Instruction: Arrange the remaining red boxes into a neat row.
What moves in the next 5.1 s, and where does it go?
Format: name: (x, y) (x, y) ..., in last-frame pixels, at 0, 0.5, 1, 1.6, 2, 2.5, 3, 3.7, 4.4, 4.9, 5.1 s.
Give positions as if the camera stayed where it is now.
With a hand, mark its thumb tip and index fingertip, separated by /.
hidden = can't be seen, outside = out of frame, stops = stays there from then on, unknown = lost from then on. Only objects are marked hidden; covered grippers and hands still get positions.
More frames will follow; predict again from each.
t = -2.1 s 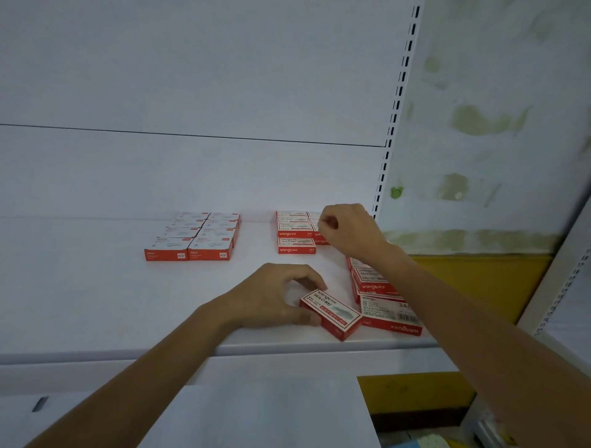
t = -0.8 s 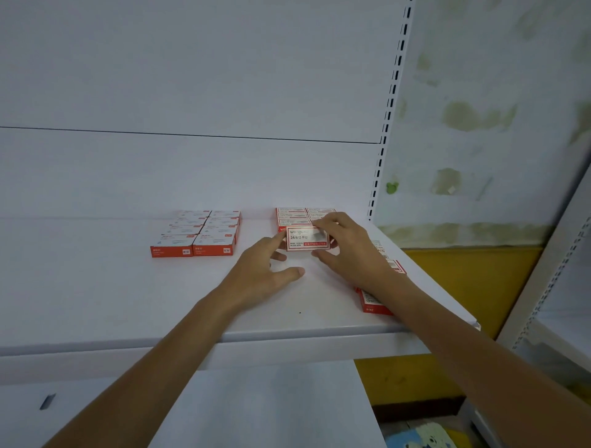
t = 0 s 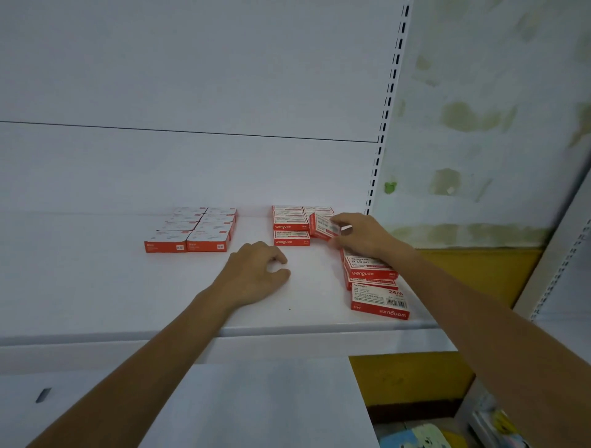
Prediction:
red and white staple box: (323, 225) (329, 238) stops
red and white staple box: (371, 268) (371, 268) (371, 268) (371, 268) (370, 266) (350, 255) (307, 208) (311, 206) (290, 232) stops
left hand: (288, 267)/(288, 259) (287, 267)/(288, 258) (287, 267)/(292, 255) (324, 264)/(326, 260) (341, 273)/(345, 252) (342, 274)/(338, 241) (312, 243)/(291, 201) (309, 245)/(294, 208) (318, 266)/(318, 255) (335, 277)/(335, 265) (340, 275)/(341, 264)
right hand: (329, 242)/(327, 221) (335, 239)/(335, 233) (333, 240)/(335, 237) (365, 222)/(355, 226) (369, 270)/(368, 258) (352, 263)/(354, 238) (317, 220)/(318, 192) (318, 217)/(323, 192) (298, 235)/(300, 227) (297, 237)/(300, 224) (319, 220)/(318, 212)

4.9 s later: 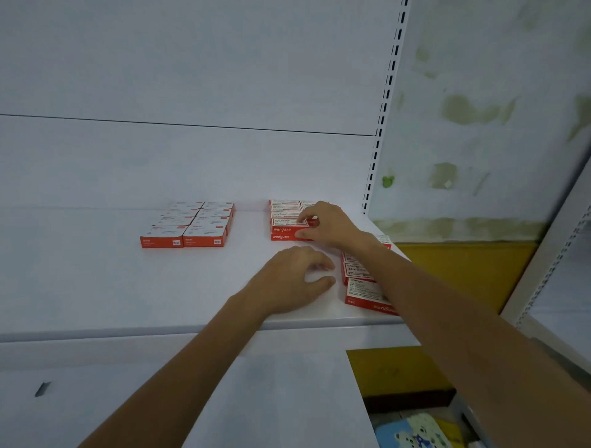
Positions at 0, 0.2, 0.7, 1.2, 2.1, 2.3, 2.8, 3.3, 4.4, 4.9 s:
red and white staple box: hidden hidden (368, 238) (346, 217) (301, 210) (303, 211) (290, 221) (312, 208) (326, 226) (326, 226)
left hand: (332, 272)/(332, 260) (337, 270)/(338, 259) (348, 251)/(352, 250) (328, 227)/(321, 194) (289, 208)/(282, 204) (288, 209)/(284, 203) (291, 205)/(296, 207) (289, 211)/(285, 203) (309, 260)/(313, 254) (309, 261)/(313, 254)
right hand: (294, 232)/(297, 219) (316, 215)/(315, 207) (378, 245)/(375, 236) (358, 221)/(354, 211) (309, 219)/(311, 197) (310, 229)/(313, 201) (303, 224)/(307, 211) (320, 219)/(325, 192) (327, 231)/(332, 220) (330, 230)/(332, 225)

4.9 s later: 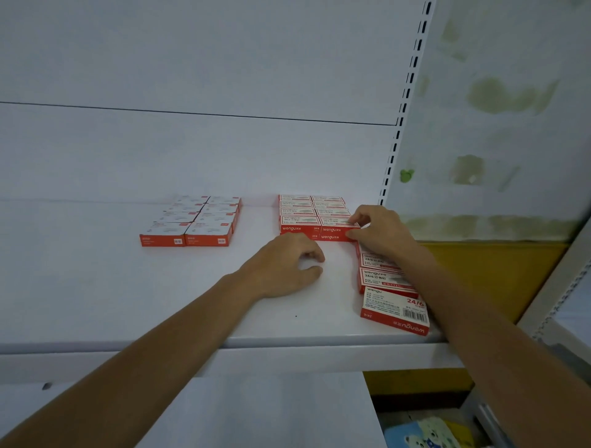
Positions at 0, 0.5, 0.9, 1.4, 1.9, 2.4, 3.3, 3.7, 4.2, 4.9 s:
red and white staple box: (380, 249) (380, 249) (378, 245) (328, 225) (321, 229) (290, 225) (317, 217) (306, 253) (300, 247) (310, 247)
left hand: (321, 264)/(325, 256) (334, 261)/(333, 258) (364, 257)/(369, 256) (321, 214)/(324, 210) (298, 224)/(301, 218) (299, 226)/(278, 206) (297, 251)/(294, 212) (300, 255)/(290, 247) (296, 259)/(280, 253) (327, 265)/(334, 263)
right hand: (344, 229)/(346, 224) (372, 214)/(371, 207) (382, 250)/(391, 239) (327, 239)/(317, 217) (327, 241)/(325, 205) (294, 251)/(301, 231) (315, 226)/(325, 197) (317, 251)/(320, 244) (312, 246)/(316, 241) (365, 224)/(363, 218)

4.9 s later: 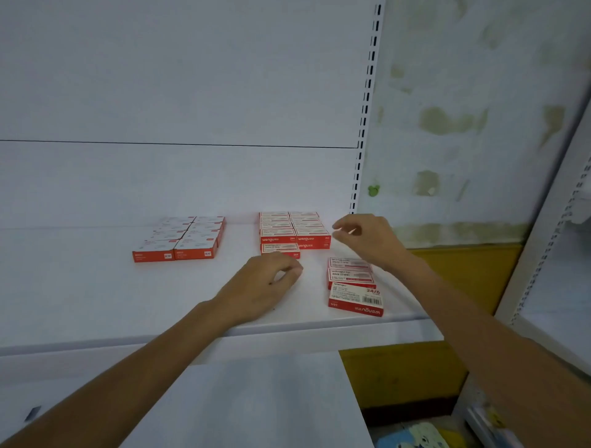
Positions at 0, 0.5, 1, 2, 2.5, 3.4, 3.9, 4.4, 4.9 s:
red and white staple box: (349, 264) (341, 261) (314, 220) (322, 231) (324, 252) (316, 249) stops
red and white staple box: (351, 276) (351, 276) (351, 276) (351, 276) (351, 276) (351, 276) (339, 274) (331, 270) (304, 237)
left hand: (300, 265)/(307, 264) (332, 265)/(332, 249) (302, 240)/(289, 212) (309, 252)/(304, 225) (324, 265)/(327, 266) (336, 273)/(333, 260) (335, 274)/(324, 265) (322, 264)/(315, 251) (295, 273)/(292, 237)
right hand: (332, 231)/(331, 226) (340, 260)/(349, 257) (317, 231)/(325, 209) (326, 239)/(334, 216) (331, 247)/(335, 242) (320, 248)/(325, 245) (334, 236)/(353, 263) (339, 277)/(335, 262) (309, 248)/(313, 221)

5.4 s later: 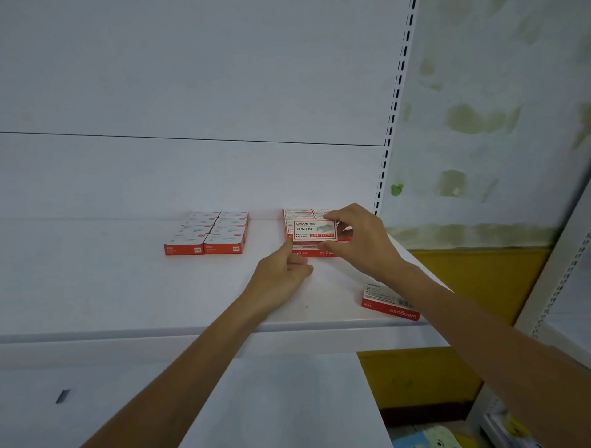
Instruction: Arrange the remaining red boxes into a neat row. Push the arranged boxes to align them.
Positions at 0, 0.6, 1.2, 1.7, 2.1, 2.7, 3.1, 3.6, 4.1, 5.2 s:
red and white staple box: (315, 230) (305, 243) stops
red and white staple box: (390, 302) (390, 302) (390, 302) (390, 302) (384, 287) (345, 252) (332, 238) (339, 226) (344, 241) (351, 244)
left hand: (311, 260)/(309, 230) (314, 270)/(310, 262) (321, 276)/(316, 266) (347, 292)/(347, 269) (389, 290)/(389, 281) (339, 254)/(333, 239) (328, 253)/(317, 224) (337, 261)/(323, 222) (331, 266)/(336, 262) (182, 203)/(188, 200)
right hand: (320, 244)/(325, 213) (307, 249)/(312, 231) (308, 248)/(315, 233) (373, 259)/(366, 257) (381, 293)/(375, 278) (355, 257)/(352, 229) (337, 251)/(342, 220) (347, 236)/(349, 210) (355, 246)/(353, 233) (238, 193)/(244, 184)

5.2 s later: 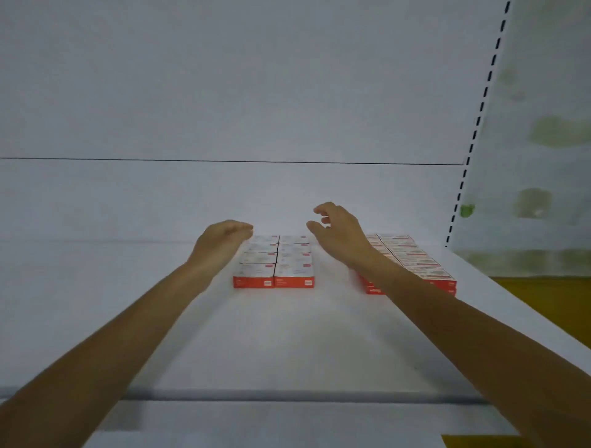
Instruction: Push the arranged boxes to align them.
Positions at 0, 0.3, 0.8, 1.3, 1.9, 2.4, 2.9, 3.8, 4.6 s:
left hand: (252, 231)/(257, 229) (246, 220)/(249, 225) (257, 222)/(268, 236) (254, 219)/(266, 233) (256, 222)/(268, 234) (261, 225)/(261, 233) (264, 284)/(251, 240) (265, 284)/(253, 245) (249, 245)/(257, 241)
right hand: (309, 220)/(312, 209) (296, 231)/(296, 240) (287, 229)/(287, 241) (291, 228)/(293, 242) (282, 240)/(286, 244) (279, 242)/(284, 261) (278, 249)/(292, 250) (264, 286)/(285, 253) (292, 229)/(294, 236)

